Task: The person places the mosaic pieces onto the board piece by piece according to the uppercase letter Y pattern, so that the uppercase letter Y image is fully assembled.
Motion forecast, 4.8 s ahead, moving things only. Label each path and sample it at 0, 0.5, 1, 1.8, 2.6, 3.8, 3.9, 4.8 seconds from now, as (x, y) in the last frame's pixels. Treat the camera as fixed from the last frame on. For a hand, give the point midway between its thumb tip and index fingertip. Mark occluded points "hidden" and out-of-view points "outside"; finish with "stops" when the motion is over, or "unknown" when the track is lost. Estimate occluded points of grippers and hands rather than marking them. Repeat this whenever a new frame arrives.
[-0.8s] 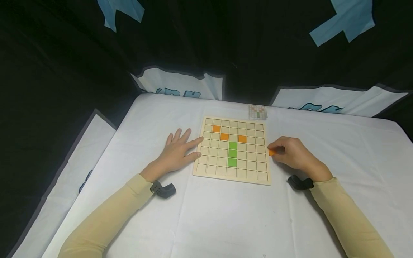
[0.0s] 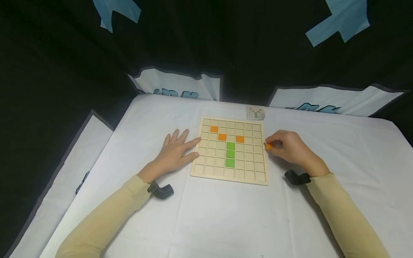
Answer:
orange square mosaic tile: (268, 146) (262, 139) (255, 134) (249, 131) stops
right hand: (263, 146) (255, 138) (249, 134) (243, 131) stops

